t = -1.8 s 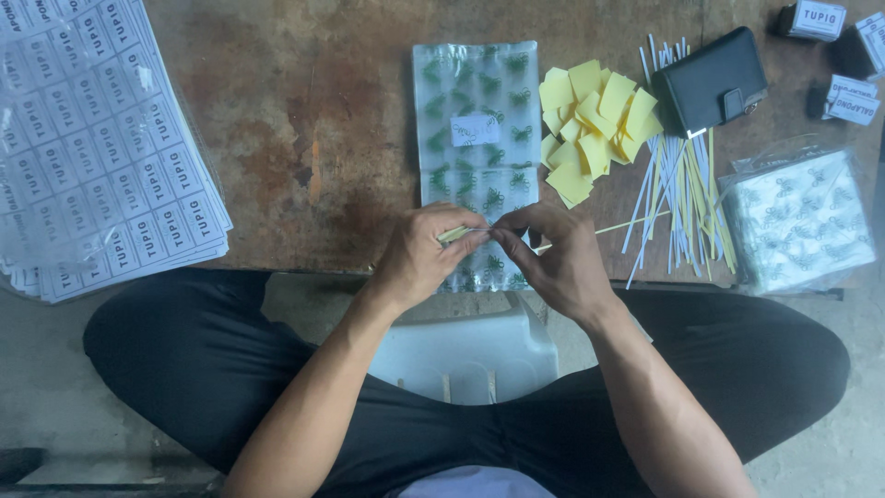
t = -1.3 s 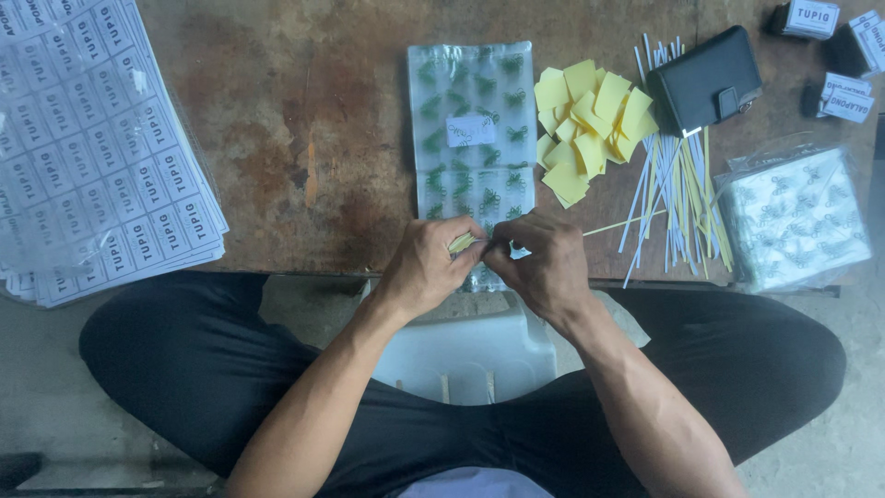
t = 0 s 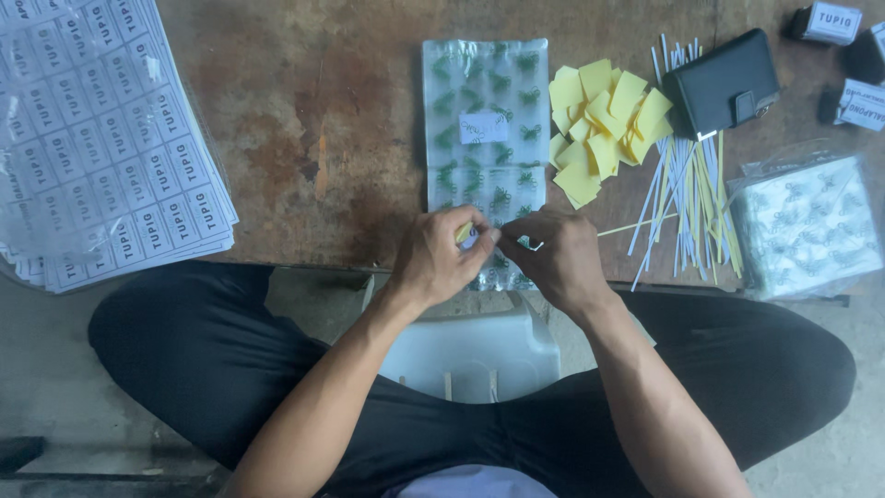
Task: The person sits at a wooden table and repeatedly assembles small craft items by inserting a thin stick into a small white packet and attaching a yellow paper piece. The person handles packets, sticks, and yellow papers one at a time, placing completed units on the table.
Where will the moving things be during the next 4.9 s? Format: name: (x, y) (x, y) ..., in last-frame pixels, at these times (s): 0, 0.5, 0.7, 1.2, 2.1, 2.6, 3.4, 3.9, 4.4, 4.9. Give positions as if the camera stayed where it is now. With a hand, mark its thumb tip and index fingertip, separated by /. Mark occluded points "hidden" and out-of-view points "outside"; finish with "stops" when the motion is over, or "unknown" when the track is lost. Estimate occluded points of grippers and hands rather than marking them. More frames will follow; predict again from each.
small stack of yellow-backed labels: (465, 234) (454, 219) (432, 232) (383, 152) (452, 228) (471, 247) (465, 233) (471, 230) (455, 218) (415, 238)
white TUPIG sticker: (484, 237) (484, 218) (481, 217) (485, 161) (483, 126) stops
white TUPIG sticker: hidden hidden hidden hidden hidden hidden (494, 231) (492, 225) (484, 218) (484, 129)
clear bag with green print: (487, 225) (487, 225) (487, 225) (483, 169) (484, 103) stops
left hand: (495, 235)/(483, 236) (472, 217)/(458, 222) (462, 238)/(456, 210) (422, 141)/(422, 136) (488, 227)/(489, 218) (495, 249)/(491, 242) (496, 232)/(490, 229) (492, 224)/(482, 225) (474, 212)/(456, 217) (440, 243)/(431, 236)
right hand: (501, 240)/(507, 231) (502, 217)/(512, 213) (500, 212)/(520, 213) (455, 258)/(459, 245) (506, 236)/(507, 228) (509, 252)/(513, 237) (510, 243)/(513, 239) (513, 247)/(522, 231) (503, 217)/(511, 215) (500, 201)/(524, 201)

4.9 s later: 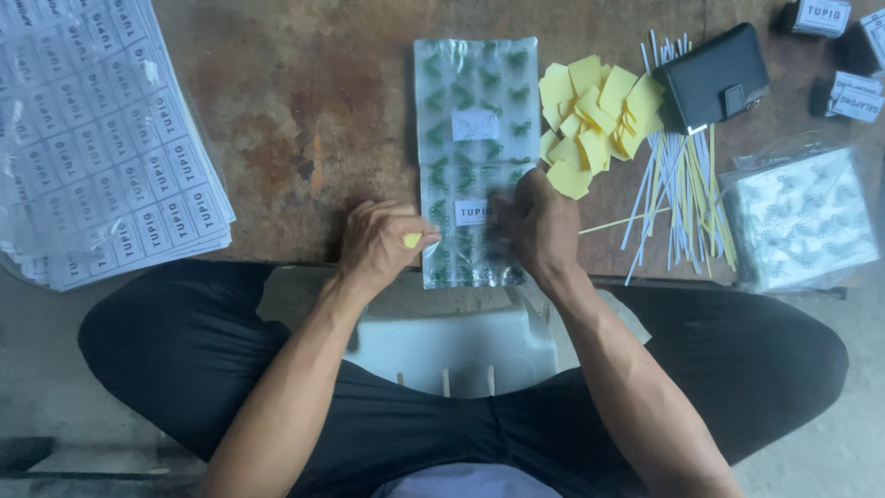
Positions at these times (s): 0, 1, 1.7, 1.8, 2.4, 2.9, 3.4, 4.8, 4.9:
small stack of yellow-backed labels: (412, 241) (449, 231) (462, 241) (463, 245) (466, 250) (469, 246) (471, 249) (470, 238) (458, 228)
white TUPIG sticker: hidden hidden hidden hidden hidden hidden hidden (492, 235) (494, 217)
clear bag with green print: (478, 224) (477, 111) stops
left hand: (436, 245)/(428, 238) (486, 241)/(488, 235) (480, 243)/(480, 231) (482, 244)/(481, 236) (487, 249)/(482, 244) (484, 251)/(483, 239) (482, 256)/(483, 239) (486, 233)/(481, 229) (475, 225)/(471, 223)
right hand: (495, 203)/(519, 204) (493, 237)/(492, 214) (494, 246)/(493, 233) (492, 248)/(492, 235) (499, 254)/(495, 241) (498, 249)/(496, 236) (498, 251)/(499, 238) (510, 239)/(511, 239) (546, 204)/(541, 203)

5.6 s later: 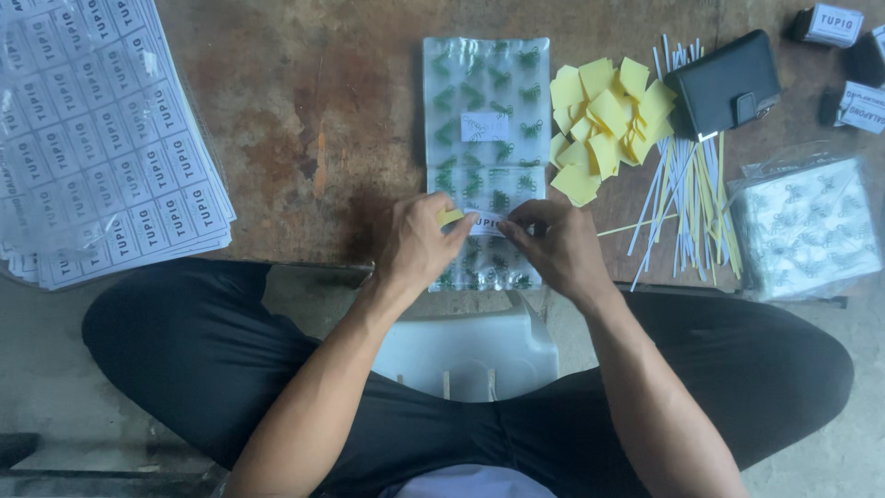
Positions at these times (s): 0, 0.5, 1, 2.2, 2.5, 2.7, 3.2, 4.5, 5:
small stack of yellow-backed labels: (448, 217) (447, 219) (411, 157) (461, 230) (467, 239) (443, 212) (450, 215) (421, 225) (379, 166)
white TUPIG sticker: (485, 224) (483, 213) hidden (488, 121) (488, 121) (488, 121) (488, 121) (488, 121) hidden
white TUPIG sticker: hidden hidden hidden hidden hidden (478, 211) (501, 199) (487, 121) (487, 121)
clear bag with green print: (485, 225) (485, 225) (496, 147) (489, 96) (489, 96) (489, 96) (489, 96) (489, 96) hidden
clear bag with green print: hidden hidden (488, 222) (488, 222) (488, 222) (488, 222) (488, 222) (489, 221) (488, 96)
yellow backing paper: hidden hidden hidden hidden hidden hidden (607, 151) (628, 100) (628, 100)
left hand: (479, 217)/(457, 222) (462, 227)/(454, 214) (443, 160)/(442, 159) (497, 234)/(496, 230) (503, 238)/(501, 233) (491, 213)/(478, 203) (483, 208)/(478, 219) (446, 228)/(438, 221) (392, 156)/(403, 131)
right hand: (502, 229)/(508, 223) (504, 208)/(522, 208) (461, 245)/(478, 249) (513, 239)/(510, 227) (512, 234)/(512, 225) (515, 234)/(516, 234) (628, 160)/(620, 160) (509, 197)/(530, 195) (505, 194)/(518, 141)

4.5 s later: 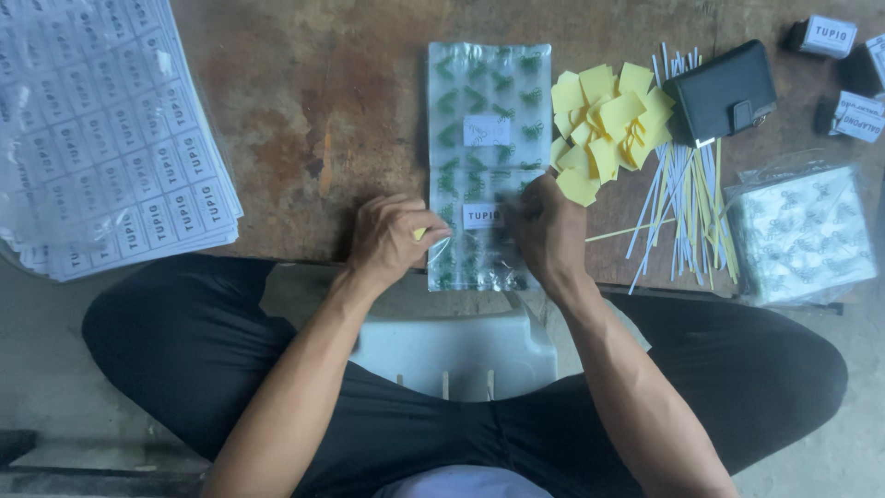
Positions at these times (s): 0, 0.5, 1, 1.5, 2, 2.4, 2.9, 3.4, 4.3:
small stack of yellow-backed labels: (419, 234) (379, 177) (447, 224) (466, 250) (441, 220) (468, 243) (463, 238) (449, 223) (425, 202)
white TUPIG sticker: hidden hidden hidden hidden (489, 226) (493, 238) (492, 231) (483, 220) (482, 207)
clear bag with green print: (485, 228) (482, 110) stops
clear bag with green print: hidden (483, 229) (483, 229) (483, 229) (483, 229) (483, 229) (483, 229) (483, 229) (479, 212)
left hand: (444, 236)/(436, 229) (391, 167)/(401, 143) (486, 240)/(482, 231) (482, 256)/(481, 246) (478, 219)/(465, 206) (493, 240)/(487, 238) (488, 235)/(480, 239) (474, 219)/(459, 223) (454, 197)/(448, 193)
right hand: (505, 206)/(524, 203) (501, 203)/(512, 151) (497, 238)/(499, 230) (495, 259)/(494, 246) (518, 240)/(517, 238) (506, 245)/(508, 248) (542, 238)/(544, 222) (501, 224)/(510, 222) (470, 253)/(481, 248)

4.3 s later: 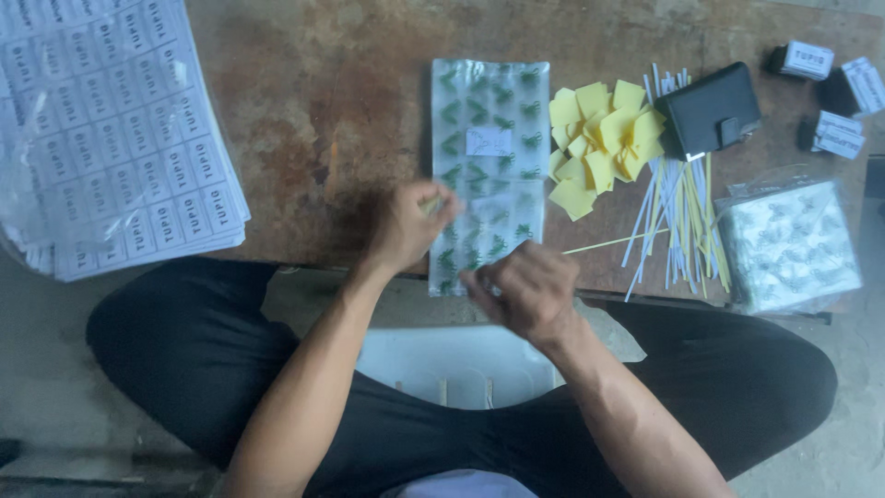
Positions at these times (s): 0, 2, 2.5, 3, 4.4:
small stack of yellow-backed labels: (433, 205) hidden hidden (413, 242) (444, 245)
white TUPIG sticker: (491, 210) (519, 163) stops
white TUPIG sticker: hidden hidden hidden (466, 227) (505, 224)
clear bag with green print: (488, 214) (520, 136) stops
clear bag with green print: hidden hidden hidden (477, 258) (505, 236)
right hand: (476, 256)/(487, 251) (476, 264)/(468, 251) (476, 264)/(476, 266) (580, 207)/(587, 201) (523, 219)/(543, 211)

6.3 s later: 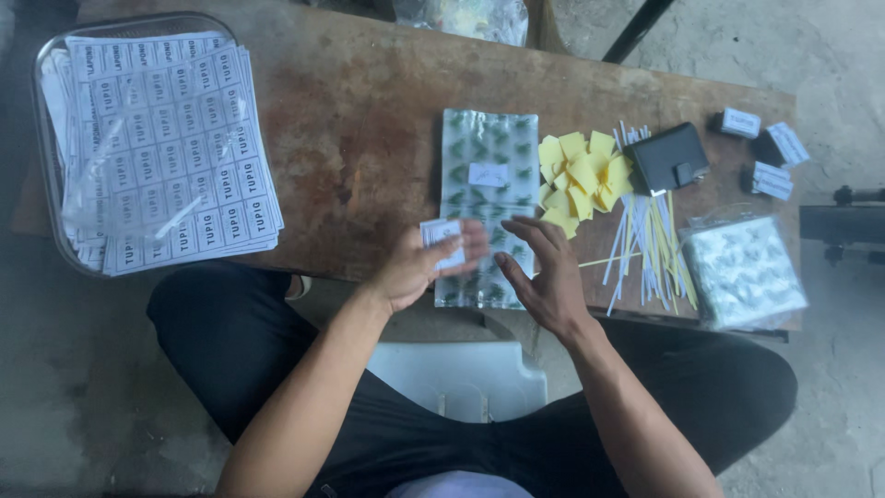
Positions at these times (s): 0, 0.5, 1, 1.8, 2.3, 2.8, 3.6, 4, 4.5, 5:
small stack of yellow-backed labels: (442, 242) (483, 277) (460, 298) (473, 292) (473, 284) (472, 285) (444, 291) (423, 232) (459, 270) (456, 271)
white TUPIG sticker: hidden hidden hidden (495, 294) (512, 272) (491, 283) (487, 276) (491, 236) (494, 200) (494, 200)
clear bag with green print: (485, 256) (485, 256) (485, 256) (485, 256) (485, 256) (485, 256) (485, 256) (491, 237) (494, 181) (494, 181)
yellow backing paper: hidden hidden hidden hidden (528, 269) (585, 195) (585, 195) (585, 195) hidden hidden
left hand: (457, 242)/(472, 229) (501, 288)/(496, 285) (482, 301)/(484, 294) (497, 293)/(489, 282) (496, 277)/(491, 278) (497, 286)/(482, 293) (465, 296)/(460, 282) (451, 229)/(448, 230) (484, 269)/(489, 264) (488, 269)/(487, 275)
right hand: (498, 261)/(505, 227) (520, 282)/(519, 276) (526, 302)/(522, 296) (518, 303)/(520, 296) (543, 272)/(541, 266) (501, 294)/(505, 284) (505, 266)/(527, 259) (477, 303)/(486, 289) (507, 274)/(510, 250) (489, 299)/(493, 294)

